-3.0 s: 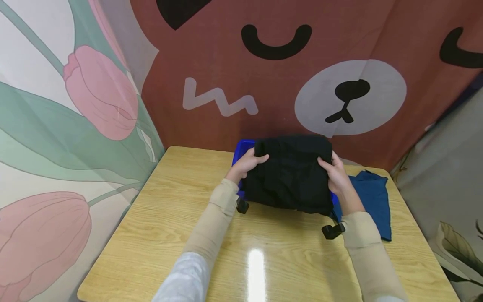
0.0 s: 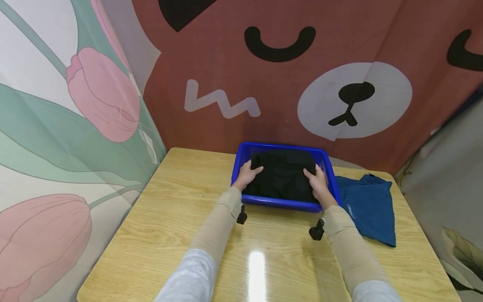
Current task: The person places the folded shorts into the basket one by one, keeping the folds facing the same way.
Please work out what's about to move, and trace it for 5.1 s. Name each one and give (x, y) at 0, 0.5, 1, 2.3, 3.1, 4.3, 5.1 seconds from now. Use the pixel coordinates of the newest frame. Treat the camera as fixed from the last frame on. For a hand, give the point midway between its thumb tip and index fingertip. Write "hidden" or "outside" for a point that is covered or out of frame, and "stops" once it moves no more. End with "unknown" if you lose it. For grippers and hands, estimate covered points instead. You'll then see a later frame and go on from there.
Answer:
left hand: (264, 163) (260, 163) (283, 174) (277, 180) (277, 178) (273, 176) (277, 182)
right hand: (307, 165) (309, 168) (286, 172) (283, 183) (286, 180) (304, 177) (313, 185)

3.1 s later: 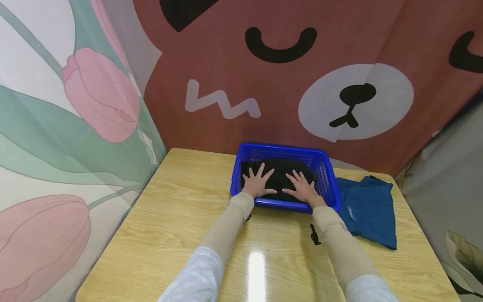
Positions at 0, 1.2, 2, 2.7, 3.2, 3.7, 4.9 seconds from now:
left hand: (277, 180) (273, 178) (277, 184) (281, 191) (283, 197) (286, 203) (288, 218)
right hand: (287, 182) (304, 178) (314, 187) (321, 194) (325, 202) (328, 208) (337, 226)

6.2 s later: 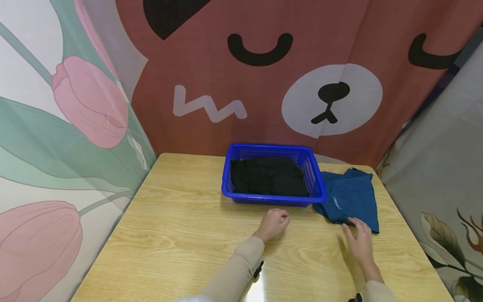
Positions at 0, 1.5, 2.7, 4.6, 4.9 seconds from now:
teal folded shorts: (349, 198) (349, 198) (347, 197) (347, 224) (345, 227)
left hand: (291, 219) (308, 216) (314, 215) (310, 215) (310, 212)
right hand: (348, 223) (371, 210) (377, 215) unknown

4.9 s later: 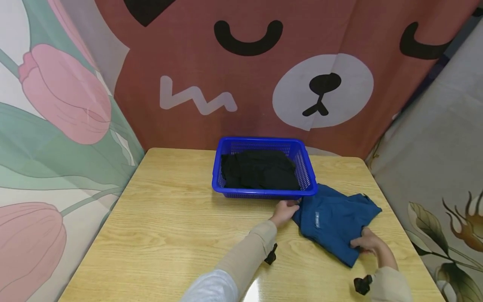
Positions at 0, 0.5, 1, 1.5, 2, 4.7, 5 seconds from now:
teal folded shorts: (336, 221) (336, 224) (332, 232) (330, 237) (330, 241) (340, 216) (336, 213)
left hand: (301, 206) (303, 211) (304, 216) (309, 221) (315, 223) (319, 197) (315, 194)

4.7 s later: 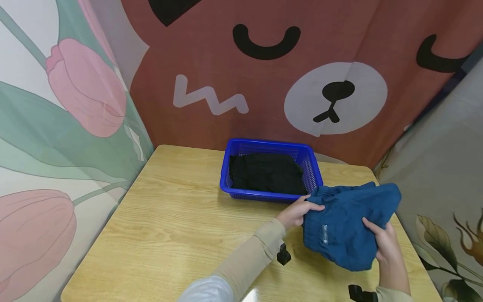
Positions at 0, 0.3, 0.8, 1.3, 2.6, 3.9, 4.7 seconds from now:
teal folded shorts: (349, 223) (344, 220) (335, 215) (327, 210) (301, 193) (283, 156) (277, 167)
left hand: (328, 203) (324, 200) (316, 196) (307, 193) (281, 178) (266, 147) (260, 154)
right hand: (372, 211) (367, 206) (357, 202) (347, 196) (322, 182) (303, 149) (297, 160)

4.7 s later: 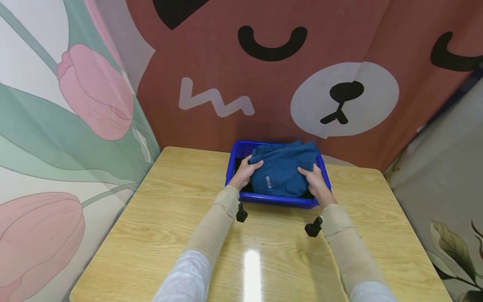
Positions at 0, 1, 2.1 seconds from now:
left hand: (265, 157) (278, 165) (274, 175)
right hand: (303, 162) (292, 162) (280, 172)

